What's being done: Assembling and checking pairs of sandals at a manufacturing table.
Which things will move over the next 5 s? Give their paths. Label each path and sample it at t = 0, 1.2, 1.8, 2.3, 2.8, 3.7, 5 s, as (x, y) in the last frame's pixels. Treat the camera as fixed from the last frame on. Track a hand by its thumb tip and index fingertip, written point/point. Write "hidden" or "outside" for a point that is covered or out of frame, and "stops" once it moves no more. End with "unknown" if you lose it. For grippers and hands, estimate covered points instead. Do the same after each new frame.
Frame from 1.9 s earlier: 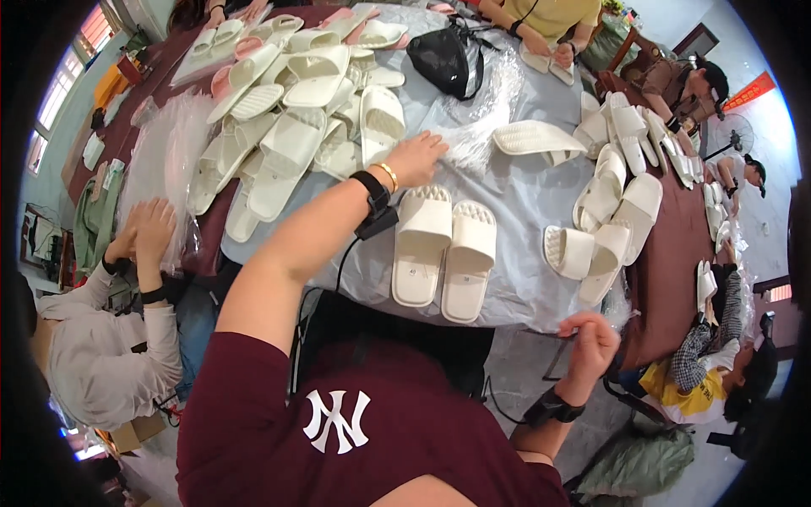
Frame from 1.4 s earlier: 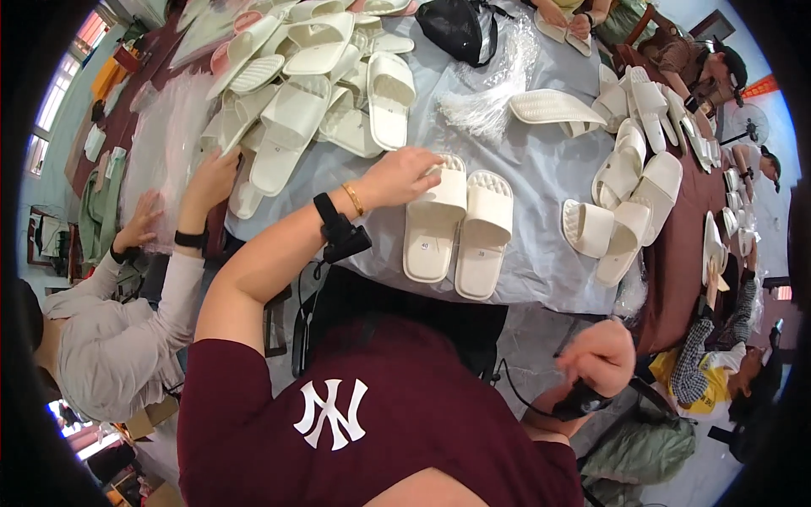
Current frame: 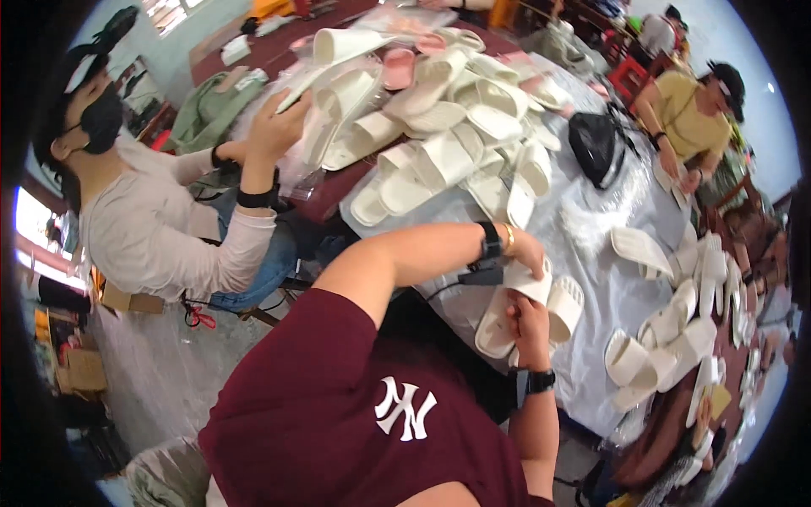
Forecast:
white slide sandal, right foot: (561, 313) (561, 313) (561, 313) (564, 328) (559, 330) (546, 329) (542, 340)
thin white plastic tie: hidden (531, 280) (563, 308) (549, 317) (563, 309) hidden (581, 301)
left hand: (537, 281)/(532, 276) (542, 272)/(532, 271) (572, 261)/(565, 261) (576, 292)/(569, 288) (573, 302)/(569, 301) (564, 305)/(563, 304) (577, 306)/(577, 300)
right hand: (520, 295)/(511, 295) (518, 300)/(510, 300) (547, 368)/(549, 363) (524, 353)/(526, 346) (540, 336)/(542, 327) (537, 331)/(538, 321) (589, 301)/(586, 300)

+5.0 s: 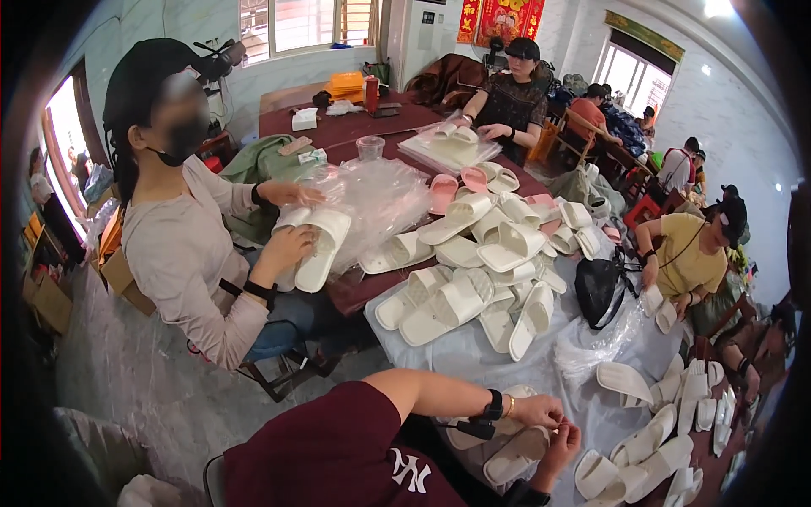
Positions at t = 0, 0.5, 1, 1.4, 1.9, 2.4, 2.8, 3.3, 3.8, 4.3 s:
white slide sandal, left foot: (482, 425) (482, 425) (482, 425) (482, 425) (482, 425) (482, 425) (482, 425) (482, 425) (482, 425) (497, 400)
white slide sandal, right foot: (517, 455) (517, 455) (517, 455) (517, 455) (517, 455) (517, 455) (517, 455) (517, 455) (517, 455) (509, 437)
left hand: (554, 428)/(555, 424) (558, 416)/(558, 416) (552, 414)/(554, 415) (550, 416)/(551, 417) (547, 420)/(548, 422) (551, 422)/(546, 424) (549, 421)/(547, 420) (549, 428)/(551, 422) (555, 416)/(554, 405) (505, 425)/(498, 420)
right hand: (567, 424)/(563, 424) (559, 428)/(556, 428) (553, 424)/(555, 423) (551, 422)/(556, 419) (552, 427)/(559, 423) (552, 427)/(559, 424) (550, 426)/(558, 421) (551, 426)/(561, 419) (559, 437)/(573, 425) (541, 442)/(542, 437)

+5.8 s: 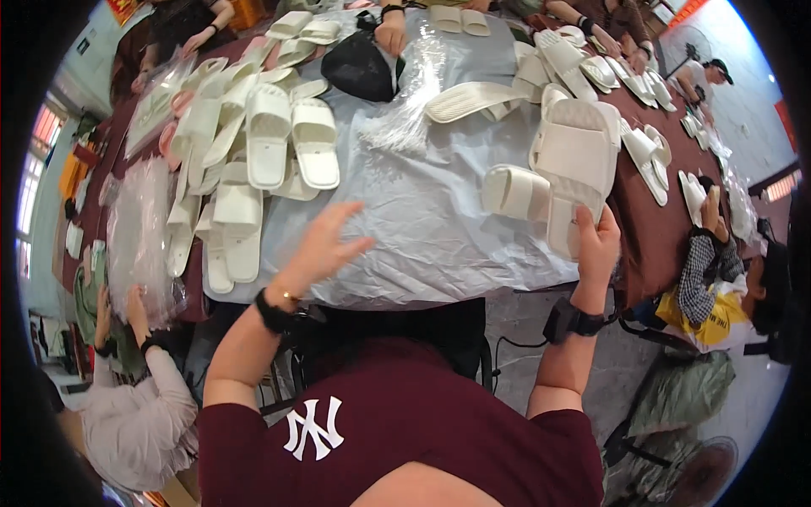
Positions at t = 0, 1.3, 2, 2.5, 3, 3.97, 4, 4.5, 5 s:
white slide sandal, left foot: (577, 171) (380, 242) (375, 250) stops
white slide sandal, right foot: (520, 194) (447, 232) (437, 242) (429, 237) stops
thin white plastic tie: hidden hidden hidden hidden hidden (401, 155) (401, 155) (396, 223) (399, 265)
left hand: (365, 242)/(361, 204) (372, 238)/(367, 209) (380, 156)/(375, 157) (374, 166)/(365, 174) (422, 207)/(414, 206) (400, 177)/(402, 162) (402, 181)/(403, 167) (371, 200)/(372, 187) (395, 259)/(395, 255)
right hand: (581, 206)/(580, 198) (466, 252)/(472, 228) (460, 251)/(467, 228) (474, 235)/(478, 218) (422, 216)/(416, 206) (523, 267)/(515, 264) (506, 270)/(498, 268) (421, 258)/(424, 270) (400, 271)/(400, 279)

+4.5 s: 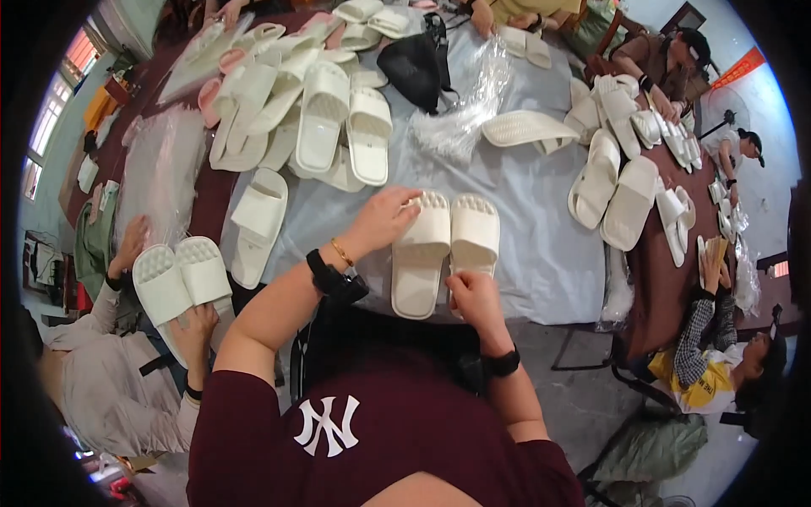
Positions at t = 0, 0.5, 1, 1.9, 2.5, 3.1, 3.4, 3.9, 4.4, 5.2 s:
white slide sandal, left foot: (419, 253) (419, 253) (419, 253) (415, 264) (421, 274) stops
white slide sandal, right foot: (474, 247) (474, 247) (474, 247) (474, 247) (474, 247) (474, 260) (477, 258) (475, 257) (464, 275) (464, 275)
thin white plastic tie: (435, 238) (429, 280) (431, 263) (430, 238) (474, 250) (454, 256) (465, 236) (465, 224) (464, 212) (454, 204)
left hand: (416, 210)/(418, 197) (428, 275)/(428, 270) (415, 233)/(412, 229) (432, 214)/(420, 214) (462, 194)/(456, 193) (468, 211)/(461, 212) (471, 209)/(464, 212) (476, 216)/(473, 223) (462, 212)/(462, 214) (443, 205)/(447, 200)
right hand: (451, 278)/(450, 289) (429, 286)/(426, 294) (447, 298)/(445, 308) (428, 255)/(423, 266) (492, 306)/(491, 302) (446, 310)/(445, 305) (467, 280)/(464, 273) (465, 272)/(463, 263) (468, 227)/(473, 201) (470, 215)/(465, 211)

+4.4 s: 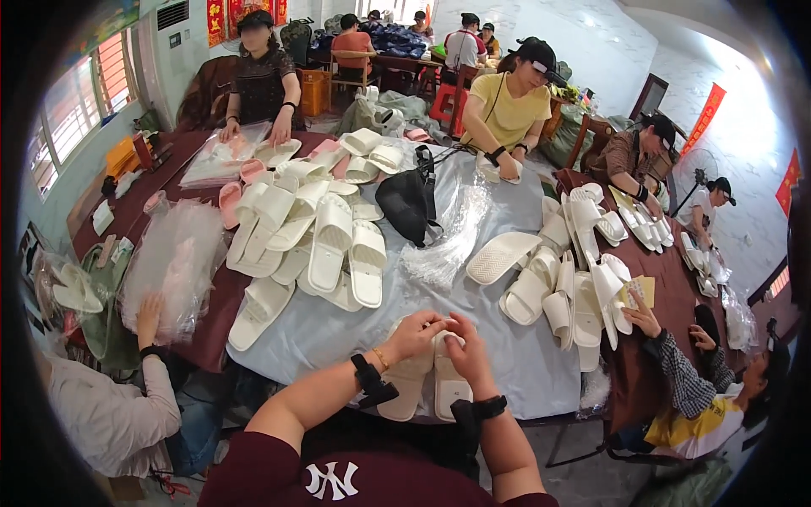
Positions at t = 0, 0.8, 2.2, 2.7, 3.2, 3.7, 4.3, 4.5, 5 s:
white slide sandal, left foot: (405, 378) (405, 378) (405, 378) (405, 378) (405, 378) (405, 378) (404, 366) (388, 362) (343, 241)
white slide sandal, right foot: (451, 375) (451, 375) (451, 375) (451, 375) (451, 375) (451, 375) (450, 371) (431, 380) (379, 279)
left hand: (444, 325)/(444, 326) (428, 319)/(431, 315) (435, 330)/(435, 329) (436, 334)/(436, 332) (433, 329)/(432, 326) (435, 334)/(433, 331) (424, 374)/(413, 370) (421, 374)/(402, 375) (349, 264)/(352, 258)
right hand: (450, 337)/(453, 314) (451, 327)/(447, 323) (445, 334)/(446, 333) (445, 336)/(446, 335) (442, 333)/(444, 332) (444, 336)/(445, 332) (475, 350)/(484, 340) (454, 369)/(456, 364) (478, 371)/(470, 373)

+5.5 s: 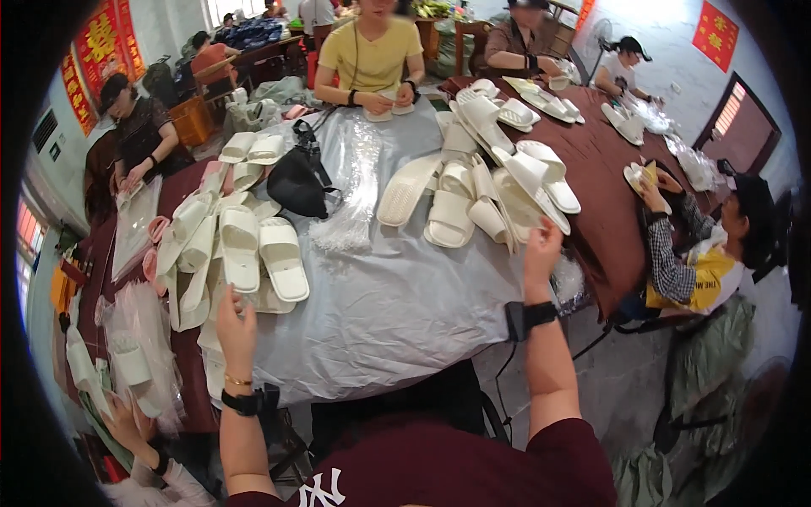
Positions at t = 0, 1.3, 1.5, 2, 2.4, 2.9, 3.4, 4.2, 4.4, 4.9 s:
white slide sandal, left foot: (532, 188) (349, 342) (346, 351) (351, 339) (345, 340) (345, 340) (345, 340) (345, 340) (345, 340) (351, 335)
white slide sandal, right foot: (551, 174) (402, 297) (415, 299) (418, 319) (415, 320) (413, 324) (387, 322) stops
thin white plastic tie: hidden hidden hidden hidden hidden (334, 256) (367, 361) (366, 341) (355, 332) (352, 310)
left hand: (250, 308)/(231, 285) (327, 323)/(332, 319) (341, 339)/(318, 318) (355, 323)/(337, 307) (336, 246)/(331, 237) (337, 267)/(333, 269) (362, 362)/(359, 358) (322, 324)/(325, 322) (321, 319)/(322, 316) (338, 283)/(332, 288)
right hand: (537, 230)/(542, 219) (407, 317)/(403, 307) (431, 294)/(434, 267) (440, 306)/(440, 299) (438, 317)/(437, 304) (442, 319)/(438, 310) (387, 373)/(375, 366) (425, 359)/(422, 369) (396, 349)/(389, 356) (363, 328)/(356, 330)

